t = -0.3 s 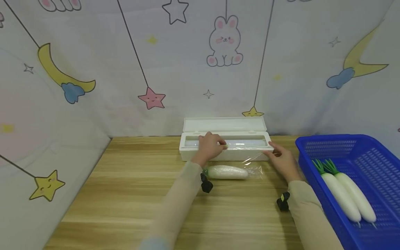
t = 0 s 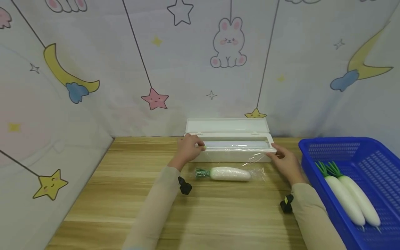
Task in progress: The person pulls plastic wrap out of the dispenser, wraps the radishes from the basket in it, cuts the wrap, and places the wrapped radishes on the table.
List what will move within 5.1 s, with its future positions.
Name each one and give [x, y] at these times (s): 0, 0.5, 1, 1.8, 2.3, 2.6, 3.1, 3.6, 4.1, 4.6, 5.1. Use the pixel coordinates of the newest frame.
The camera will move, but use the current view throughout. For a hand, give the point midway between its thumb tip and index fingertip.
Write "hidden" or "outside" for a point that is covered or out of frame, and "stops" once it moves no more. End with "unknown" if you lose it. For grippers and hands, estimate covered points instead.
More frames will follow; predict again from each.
green sliding cutter tab: [204, 147] [189, 147] stops
clear plastic wrap sheet: [230, 167] [230, 167] [230, 167] [229, 166] [228, 166] [228, 166] [228, 169] [229, 175] [229, 178] [228, 181] [227, 181]
left hand: [203, 147] [187, 147] [185, 147] [183, 152] [186, 152] [188, 153] [185, 155] [183, 162] [183, 173] [185, 177] [185, 177]
right hand: [265, 147] [265, 147] [265, 146] [267, 153] [261, 150] [260, 150] [264, 153] [266, 163] [267, 174] [263, 179] [260, 178]

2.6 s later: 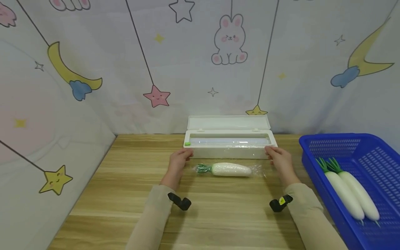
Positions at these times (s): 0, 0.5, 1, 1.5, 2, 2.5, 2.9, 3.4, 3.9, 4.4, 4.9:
white radish with green leaves: [228, 169] [228, 169] [228, 169] [228, 169] [228, 169] [228, 169] [228, 169] [227, 169] [227, 168] [226, 173] [229, 187]
clear plastic wrap sheet: [229, 160] [230, 162] [230, 168] [230, 171] [230, 174] [228, 174] [228, 170] [229, 169] [227, 168] [226, 173] [231, 189]
left hand: [190, 149] [187, 151] [185, 159] [185, 169] [187, 174] [187, 174] [187, 167] [195, 167] [194, 170] [190, 167] [187, 180]
right hand: [261, 146] [265, 149] [267, 159] [267, 171] [263, 175] [261, 175] [261, 172] [253, 167] [251, 169] [255, 176] [260, 185]

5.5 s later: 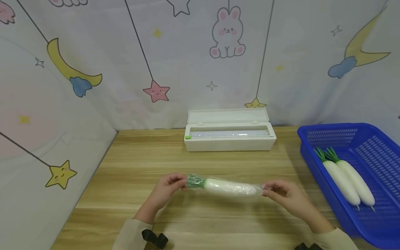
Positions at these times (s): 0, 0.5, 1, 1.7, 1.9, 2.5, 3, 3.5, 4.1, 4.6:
white radish with green leaves: [225, 187] [219, 195] [221, 192] [202, 193] [182, 187] [148, 165] [144, 164] [144, 164] [143, 169] [141, 168]
clear plastic wrap sheet: [225, 187] [219, 195] [220, 193] [202, 194] [181, 187] [147, 165] [144, 163] [144, 164] [143, 169] [141, 168]
left hand: [184, 180] [182, 183] [182, 184] [163, 190] [146, 185] [118, 164] [114, 164] [114, 166] [113, 166] [111, 159]
right hand: [258, 189] [254, 202] [256, 197] [234, 189] [212, 178] [175, 157] [169, 157] [169, 158] [169, 163] [182, 157]

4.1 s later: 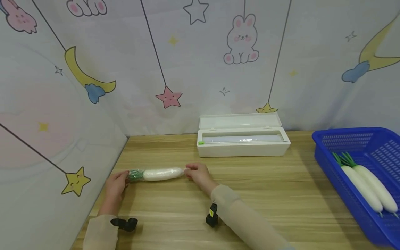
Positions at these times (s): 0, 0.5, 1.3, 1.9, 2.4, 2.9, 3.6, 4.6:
left hand: [125, 171] [124, 164] [199, 140] [204, 143] [205, 142] [208, 142] [216, 138] [227, 137]
right hand: [182, 168] [195, 162] [278, 133] [274, 140] [274, 141] [273, 136] [274, 133] [274, 131]

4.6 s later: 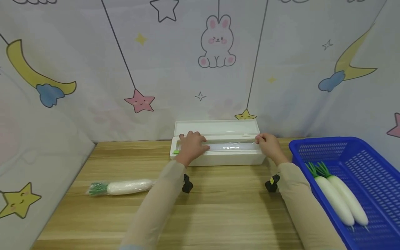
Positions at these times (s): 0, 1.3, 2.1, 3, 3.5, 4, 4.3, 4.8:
clear plastic wrap sheet: [230, 143] [224, 144] [227, 144] [223, 144] [222, 143] [220, 140] [221, 139] [222, 134]
left hand: [204, 144] [191, 144] [195, 143] [187, 145] [186, 141] [184, 135] [184, 130] [183, 121]
right hand: [253, 138] [252, 141] [253, 141] [251, 140] [251, 139] [252, 130] [254, 125] [257, 116]

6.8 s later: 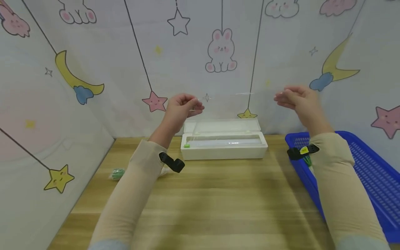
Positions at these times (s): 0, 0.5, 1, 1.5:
clear plastic wrap sheet: [234, 117] [237, 140] [235, 173] [232, 181]
left hand: [195, 102] [194, 136] [195, 188] [197, 206]
right hand: [277, 93] [288, 132] [284, 181] [272, 201]

